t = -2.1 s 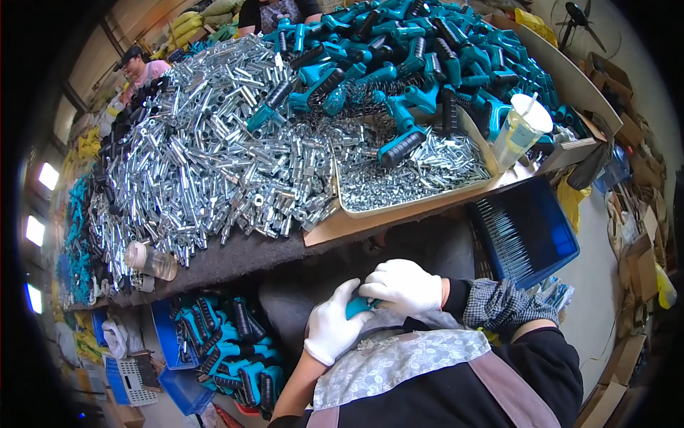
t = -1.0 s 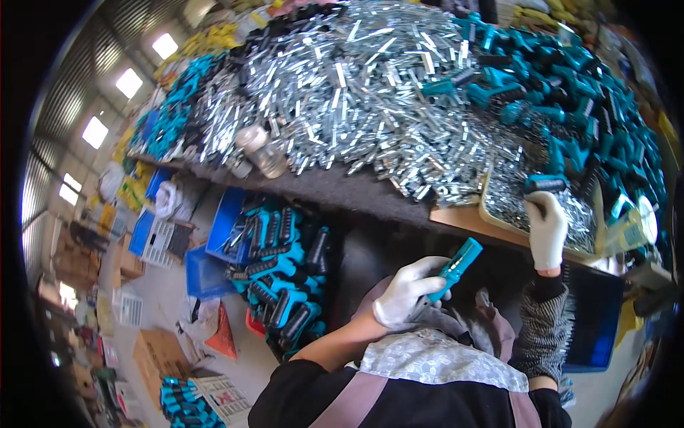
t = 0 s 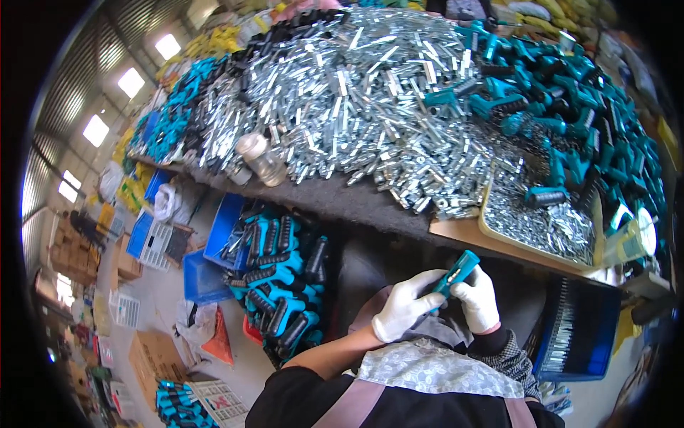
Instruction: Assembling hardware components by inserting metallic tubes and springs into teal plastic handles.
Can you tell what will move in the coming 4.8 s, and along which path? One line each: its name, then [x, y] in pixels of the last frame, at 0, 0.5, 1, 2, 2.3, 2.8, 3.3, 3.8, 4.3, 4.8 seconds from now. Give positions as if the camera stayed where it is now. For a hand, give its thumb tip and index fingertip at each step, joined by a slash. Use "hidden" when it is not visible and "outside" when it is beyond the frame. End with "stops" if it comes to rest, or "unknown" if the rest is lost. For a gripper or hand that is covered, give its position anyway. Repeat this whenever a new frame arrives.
teal plastic barrel with metal core: [456, 275] [453, 285] [443, 270] [458, 266] [455, 265] [459, 269] [456, 269] [462, 271] [437, 262] [373, 235]
left hand: [443, 298]/[447, 276] [436, 298]/[448, 285] [431, 290]/[434, 271] [442, 268]/[456, 270] [442, 269]/[457, 270] [444, 272]/[460, 272] [442, 274]/[458, 274] [445, 276]/[464, 271] [422, 266]/[442, 263] [359, 243]/[380, 236]
right hand: [449, 286]/[453, 272] [445, 292]/[447, 276] [431, 276]/[438, 265] [496, 233]/[506, 231] [487, 234]/[502, 231] [485, 242]/[503, 218] [483, 243]/[498, 218] [492, 245]/[505, 216] [496, 244]/[510, 213] [498, 148]/[492, 140]

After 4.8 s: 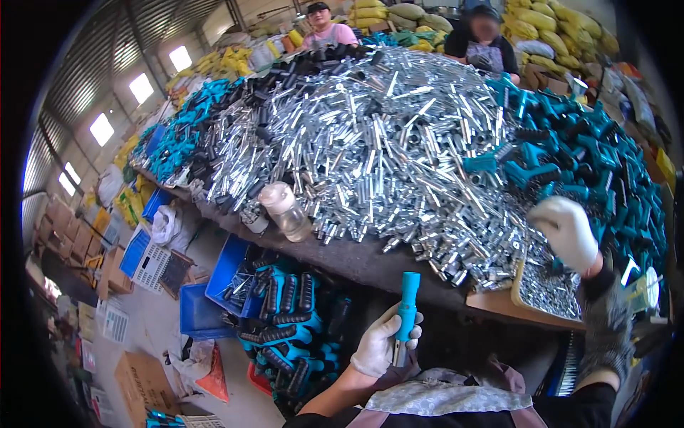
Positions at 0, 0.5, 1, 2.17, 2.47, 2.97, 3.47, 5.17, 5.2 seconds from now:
teal plastic barrel with metal core: [407, 306] [353, 285] [348, 294] [477, 364] [473, 376] [471, 371] hidden [461, 366] [460, 366]
black grip sleeve: hidden hidden hidden [516, 332] [495, 349] [494, 362] [478, 366] [481, 355] [479, 355]
left hand: [394, 316]/[411, 306] [344, 296]/[367, 292] [338, 307]/[362, 299] [476, 377]/[469, 354] [476, 368]/[483, 355] [493, 379]/[490, 348] [481, 381]/[480, 352] [488, 373]/[478, 341] [486, 373]/[476, 340]
right hand: [535, 225]/[531, 217] [350, 73]/[351, 66] [379, 87]/[373, 83] [524, 335]/[524, 312] [504, 357]/[507, 328] [506, 369]/[508, 348] [578, 250]/[579, 256] [574, 265]/[568, 251] [577, 264]/[573, 249]

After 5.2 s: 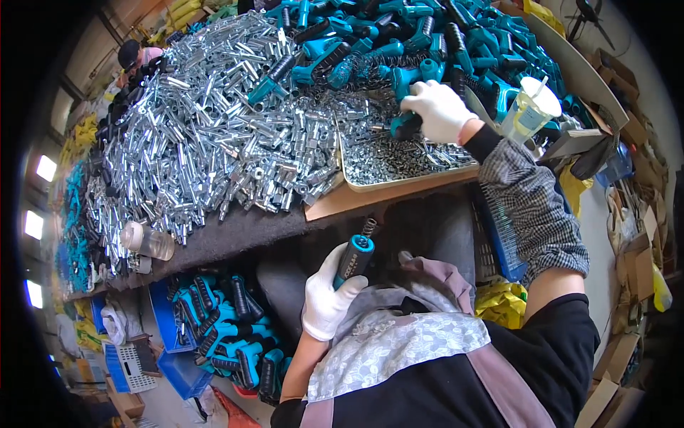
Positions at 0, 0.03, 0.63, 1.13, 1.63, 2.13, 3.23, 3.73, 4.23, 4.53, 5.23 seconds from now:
teal plastic barrel with metal core: [339, 282] [337, 283] [342, 284] [329, 293] [326, 333] [317, 293] hidden hidden [330, 286] [337, 265] [360, 274]
black grip sleeve: [354, 262] [352, 263] [361, 263] [352, 275] [357, 308] [338, 285] [330, 286] [327, 289] [363, 297] hidden hidden
teal and black pistol handle: [406, 113] [409, 111] [409, 176] [405, 250] [399, 248] [383, 275] [333, 278] [337, 280] [393, 304] [390, 301] [430, 244]
silver metal nozzle: hidden hidden hidden hidden hidden hidden hidden hidden hidden [226, 209] [306, 281]
left hand: [369, 277]/[348, 248] [366, 278]/[345, 249] [373, 280]/[352, 250] [359, 300]/[344, 266] [357, 323]/[366, 298] [319, 294]/[323, 266] [336, 296]/[327, 285] [341, 294]/[333, 287] [248, 209]/[238, 203] [233, 210]/[225, 207] [315, 276]/[313, 269]
right hand: [426, 120]/[409, 111] [428, 118]/[412, 106] [435, 160]/[399, 163] [400, 252]/[375, 242] [399, 292]/[375, 297] [384, 285]/[354, 262] [371, 286]/[353, 276] [368, 284]/[353, 272] [343, 296]/[336, 294] [341, 280]/[327, 268] [359, 288]/[342, 262]

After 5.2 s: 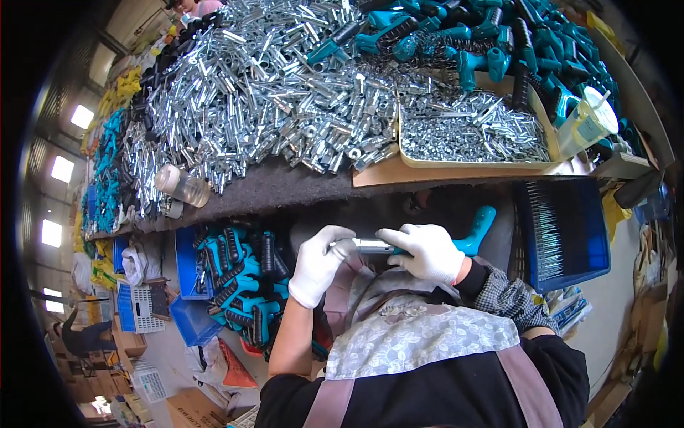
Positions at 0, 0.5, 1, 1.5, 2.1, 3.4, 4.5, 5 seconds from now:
teal plastic barrel with metal core: [398, 250] [406, 265] [408, 263] [410, 261] hidden [439, 294] [444, 233] hidden
teal and black pistol handle: [474, 234] [464, 246] [477, 238] [475, 239] [481, 237] hidden [378, 274] [394, 261]
silver metal nozzle: [342, 246] [363, 266] [357, 262] [354, 266] [355, 261] [395, 299] [500, 195] hidden
left hand: [353, 243]/[352, 235] [357, 280]/[363, 267] [354, 260]/[356, 258] [362, 276]/[370, 264] [372, 273]/[366, 252] [399, 305]/[402, 278] [392, 287]/[390, 247] [398, 277]/[392, 251]
right hand: [393, 264]/[382, 234] [396, 275]/[386, 265] [386, 274]/[381, 256] [397, 278]/[389, 255] [398, 274]/[391, 252] [421, 289]/[405, 298] [504, 191]/[484, 183] [396, 248]/[398, 246]

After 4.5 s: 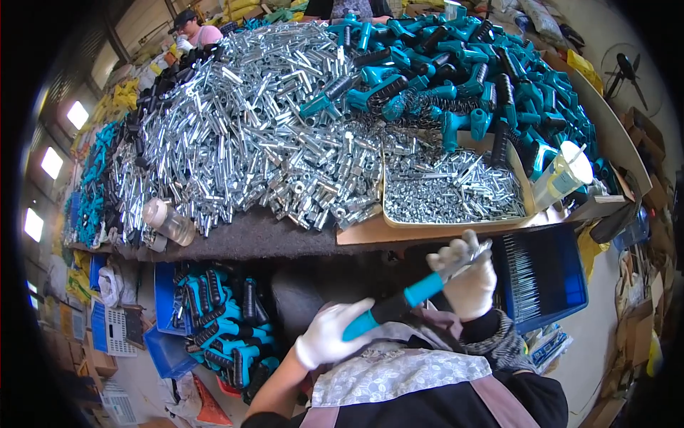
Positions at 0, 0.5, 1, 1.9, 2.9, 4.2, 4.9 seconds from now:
teal plastic barrel with metal core: [423, 289] hidden hidden hidden [268, 321] hidden hidden
black grip sleeve: [391, 308] hidden hidden hidden [257, 323] hidden hidden
teal and black pistol handle: [359, 326] [373, 312] [374, 308] [386, 300] [223, 331] hidden hidden
left hand: [372, 338]/[372, 302] [377, 328]/[371, 303] [378, 319]/[372, 300] [388, 309]/[381, 297] [238, 352]/[222, 320] [241, 318]/[219, 300] [308, 149]/[302, 144]
right hand: [481, 249]/[463, 242] [374, 296]/[376, 294] [373, 290]/[374, 290] [373, 281]/[372, 283] [429, 261]/[417, 264] [409, 274]/[402, 278] [347, 264]/[337, 258]

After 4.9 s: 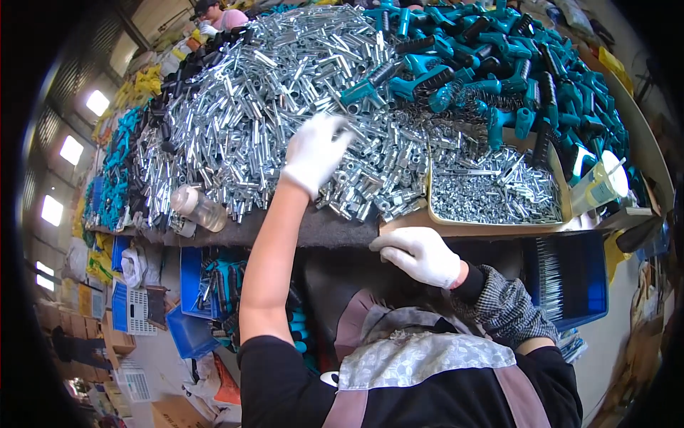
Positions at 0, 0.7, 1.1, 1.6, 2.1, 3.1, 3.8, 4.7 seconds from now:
silver slotted metal tube: hidden hidden hidden [374, 251] [391, 249] [391, 234] [444, 282] [456, 298]
left hand: [351, 137]/[343, 130] [297, 95]/[280, 79] [326, 107]/[312, 105] [373, 262]/[361, 249] [393, 258]/[400, 248] [350, 233]/[339, 206] [441, 296]/[446, 268] [446, 306]/[445, 292]
right hand: [388, 256]/[378, 249] [383, 242]/[382, 235] [384, 239]/[382, 229] [380, 261]/[378, 226] [395, 275]/[393, 258] [476, 206]/[469, 192] [470, 275]/[457, 272] [551, 305]/[548, 302]

